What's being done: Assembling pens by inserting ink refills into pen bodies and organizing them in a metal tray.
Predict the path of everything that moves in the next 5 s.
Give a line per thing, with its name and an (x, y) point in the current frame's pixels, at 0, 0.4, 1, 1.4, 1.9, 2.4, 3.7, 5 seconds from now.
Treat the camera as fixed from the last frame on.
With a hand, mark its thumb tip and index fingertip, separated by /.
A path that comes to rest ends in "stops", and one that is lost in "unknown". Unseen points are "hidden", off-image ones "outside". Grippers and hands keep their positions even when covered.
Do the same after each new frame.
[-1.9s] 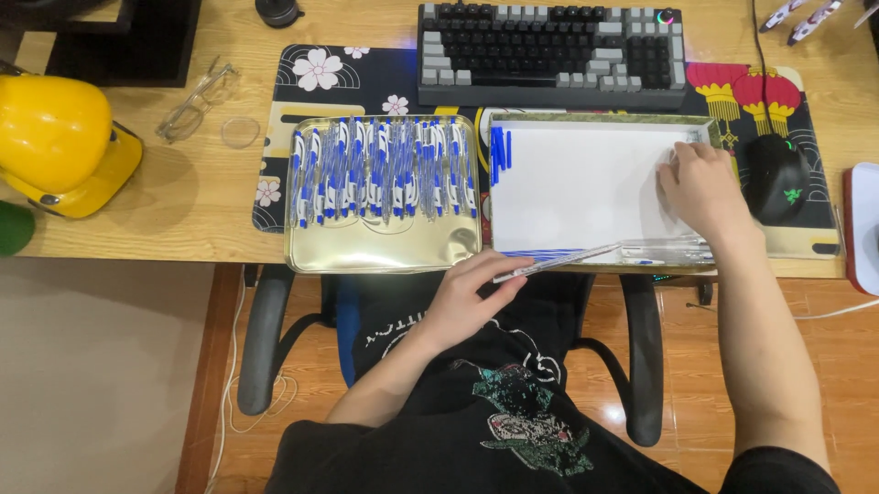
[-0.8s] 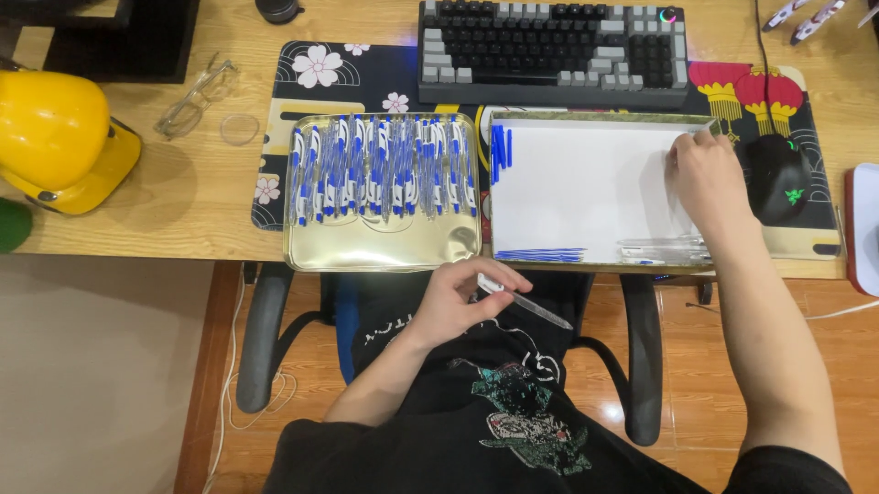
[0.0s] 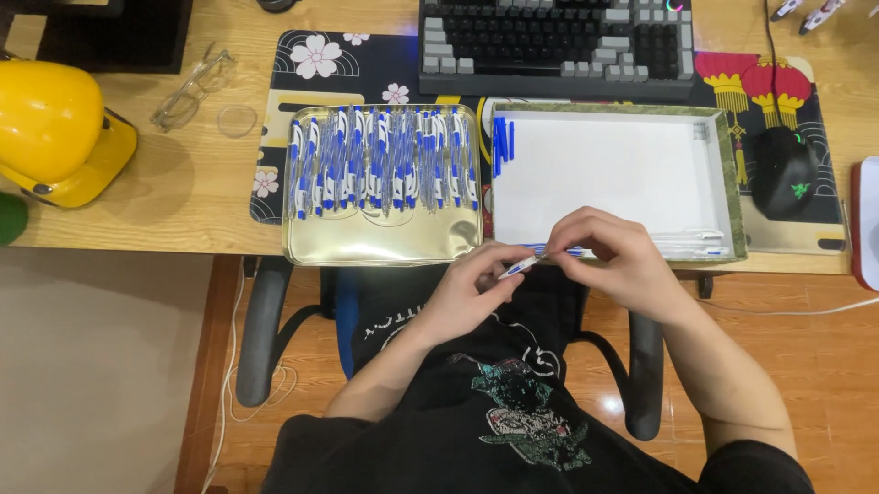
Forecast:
clear pen barrel with white clip: (514, 270) (515, 272) (511, 266) (506, 259) (496, 263) (481, 260) (492, 258) (483, 253)
blue ink refill: hidden hidden hidden (553, 249) (545, 255) (539, 267) hidden hidden
left hand: (518, 277)/(531, 252) (520, 280)/(533, 255) (516, 273)/(529, 250) (511, 266)/(524, 245) (515, 267)/(516, 255) (503, 260)/(501, 250) (510, 260)/(508, 249) (504, 251)/(512, 241)
right hand: (553, 261)/(550, 251) (550, 255)/(546, 248) (541, 250)/(542, 234) (544, 244)/(544, 239) (560, 257)/(553, 256) (559, 270)/(553, 268) (540, 166)/(521, 150) (537, 233)/(527, 203)

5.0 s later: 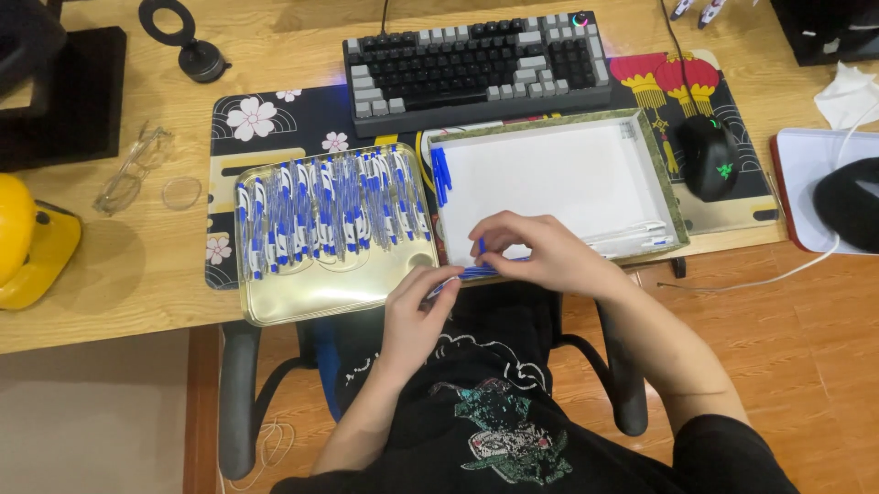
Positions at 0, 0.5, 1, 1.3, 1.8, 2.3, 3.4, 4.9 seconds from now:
clear pen barrel with white clip: (437, 288) (437, 293) (441, 298) (443, 298) (444, 296) (423, 307) (422, 320) (414, 315)
blue pen plunger: (482, 248) (463, 279) (468, 277) (465, 286) (454, 284) (397, 271) hidden (394, 273)
black computer mouse: (707, 158) (707, 158) (707, 158) (707, 158) (707, 158) (704, 145) (695, 143) (686, 150)
left hand: (457, 282)/(463, 271) (452, 287)/(457, 274) (460, 290)/(461, 280) (463, 293)/(465, 280) (458, 292)/(460, 281) (394, 262)/(407, 304) (408, 275)/(406, 306) (378, 257)/(402, 294)
right hand: (483, 261)/(468, 235) (476, 280)/(466, 274) (476, 276)/(468, 266) (473, 285)/(467, 282) (530, 251)/(509, 229) (704, 141)/(729, 117) (690, 150)/(707, 120) (680, 160)/(695, 132)

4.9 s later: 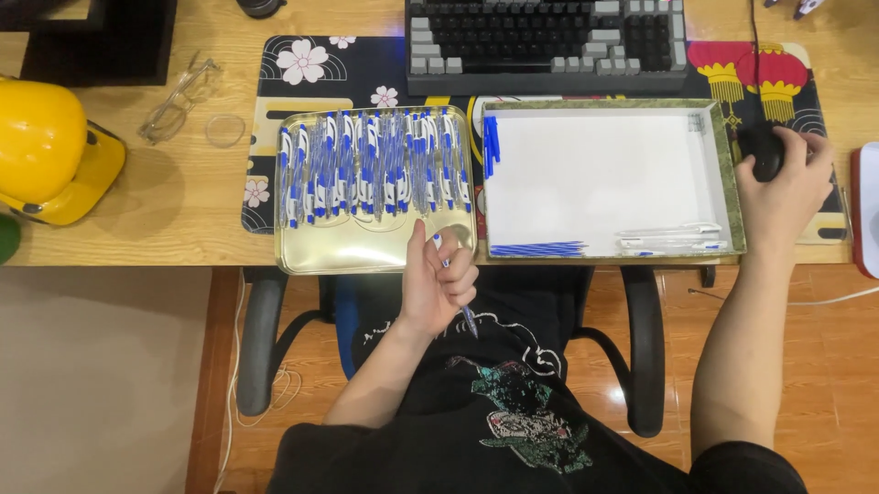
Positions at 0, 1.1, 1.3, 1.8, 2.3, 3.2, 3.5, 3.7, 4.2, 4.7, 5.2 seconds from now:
clear pen barrel with white clip: (455, 285) (461, 280) (458, 288) (456, 291) (402, 235) (282, 169) (280, 181) stops
black computer mouse: (762, 152) (761, 155) (760, 151) (760, 153) (759, 150) (757, 154) (760, 149) (760, 137) (759, 131) stops
left hand: (422, 222)/(442, 262) (428, 225)/(442, 266) (443, 234)/(447, 273) (440, 234)/(443, 269) (400, 211)/(411, 175) (306, 173)/(302, 157) (332, 187)/(329, 172) (339, 191)/(342, 176) (398, 221)/(404, 202) (477, 272)/(487, 255) (475, 270)/(485, 254)
right hand: (752, 162)/(776, 133) (752, 162)/(776, 131) (751, 160)/(775, 131) (750, 160)/(774, 132) (750, 159)/(775, 132) (749, 160)/(774, 134) (754, 155)/(777, 127) (750, 148)/(776, 115) (749, 140)/(776, 105) stops

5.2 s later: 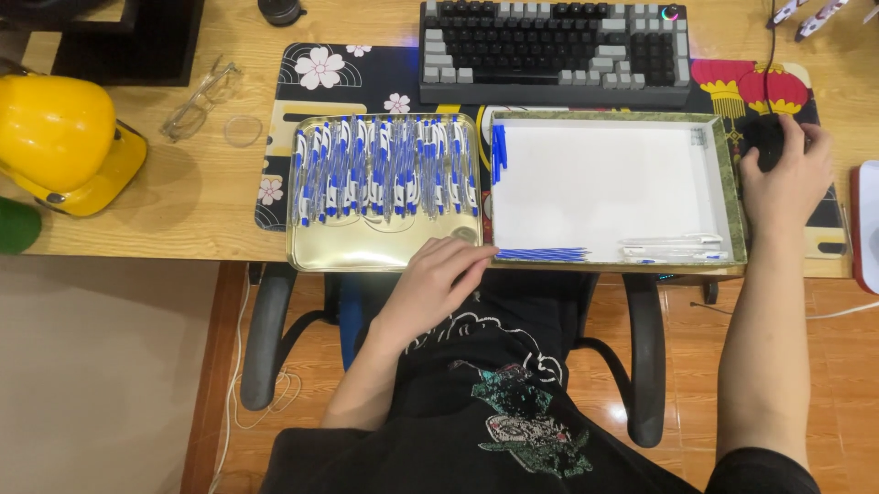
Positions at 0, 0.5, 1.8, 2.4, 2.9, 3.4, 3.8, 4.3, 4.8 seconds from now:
clear pen barrel with white clip: hidden hidden (668, 250) (548, 246) (515, 255) (516, 260) (496, 285) (471, 290) (498, 284)
black computer mouse: (764, 143) (767, 148) (780, 162) stops
left hand: (486, 268)/(496, 252) (485, 267)/(496, 250) (487, 266)/(498, 248) (500, 275)/(512, 238) (483, 264)/(494, 252) (483, 265)/(493, 257) (486, 267)/(488, 262) (492, 272)/(494, 243) (518, 287)/(525, 272)
right hand: (756, 152)/(780, 119) (758, 156)/(785, 124) (641, 241)/(636, 246) (589, 237)/(576, 207) (647, 159)/(662, 140) (658, 165)/(671, 155) (665, 159)/(661, 151) (659, 182)/(654, 174) (546, 281)/(534, 275)

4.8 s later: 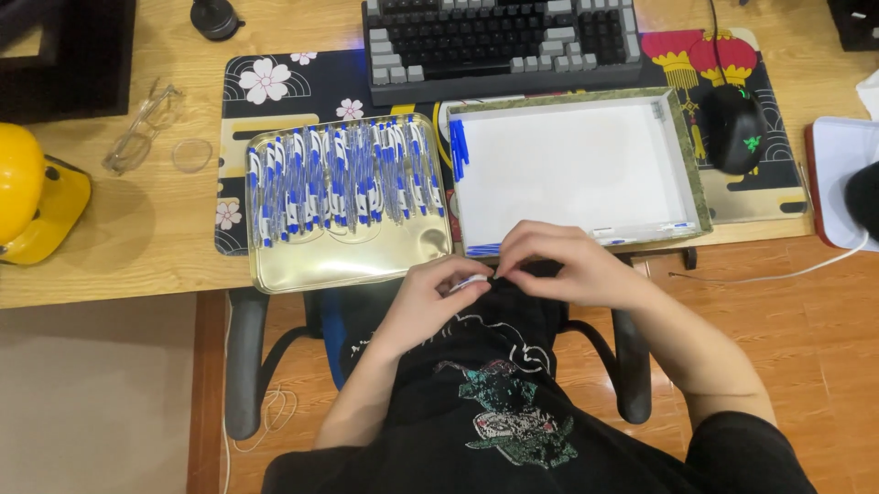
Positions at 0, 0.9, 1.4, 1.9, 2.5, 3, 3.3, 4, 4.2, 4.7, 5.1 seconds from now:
clear pen barrel with white clip: (464, 284) (459, 278) (457, 271) (459, 270) (457, 268) (456, 268) (445, 265) (434, 266) (439, 269) stops
blue ink refill: hidden hidden hidden hidden (511, 233) (515, 234) (509, 223) (492, 249) (497, 234) (503, 222) (467, 256)
left hand: (484, 285)/(490, 269) (477, 281)/(480, 265) (478, 275)/(481, 259) (479, 275)/(484, 260) (474, 271)/(481, 260) (473, 270)/(478, 257) (463, 264)/(471, 252) (456, 255)/(464, 245) (462, 264)/(469, 254) stops
right hand: (509, 277)/(495, 273) (483, 277)/(469, 267) (499, 245)/(503, 238) (506, 247)/(508, 245) (513, 242)/(511, 232) (524, 241)/(526, 237) (514, 228)/(511, 224) (494, 256)/(489, 253) (494, 242)/(488, 234) (499, 229)/(494, 220) (504, 237)/(486, 222)

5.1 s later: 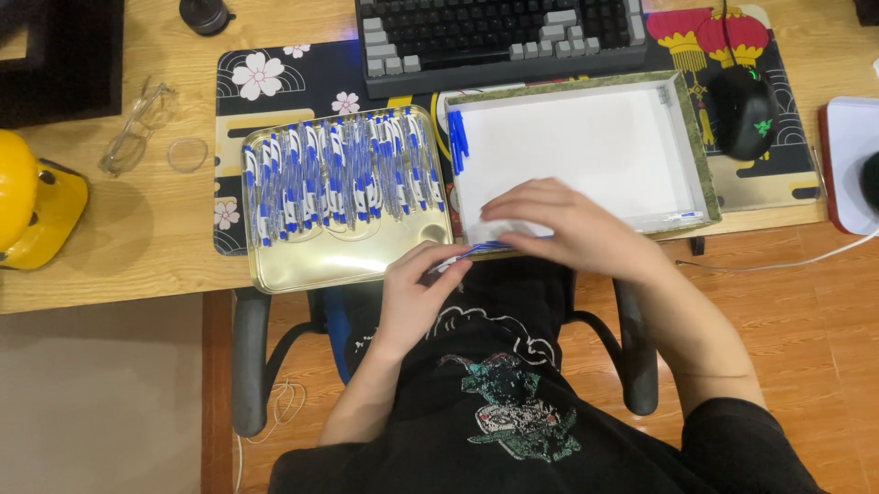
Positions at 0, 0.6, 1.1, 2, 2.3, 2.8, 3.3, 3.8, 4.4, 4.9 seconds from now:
blue pen plunger: hidden hidden hidden hidden (454, 118) (485, 121) (524, 147) (506, 253) (492, 262) (506, 266)
black computer mouse: (742, 113) (734, 97) (743, 96) (739, 122) stops
left hand: (469, 263)/(471, 250) (473, 267)/(479, 256) (468, 264)/(474, 238) (468, 263)/(475, 240) (473, 265)/(481, 243) (473, 266)/(481, 245) (470, 268)/(480, 251) (473, 270)/(481, 260) (472, 274)/(477, 260) (476, 271)/(485, 263)
right hand: (506, 231)/(486, 216) (717, 110)/(746, 73) (730, 109)/(754, 77) (548, 124)/(538, 93) (478, 153)/(455, 126) (503, 152)/(487, 137) (524, 152)/(510, 135) (482, 265)/(469, 257) (485, 275)/(474, 268) (495, 279)/(481, 272)

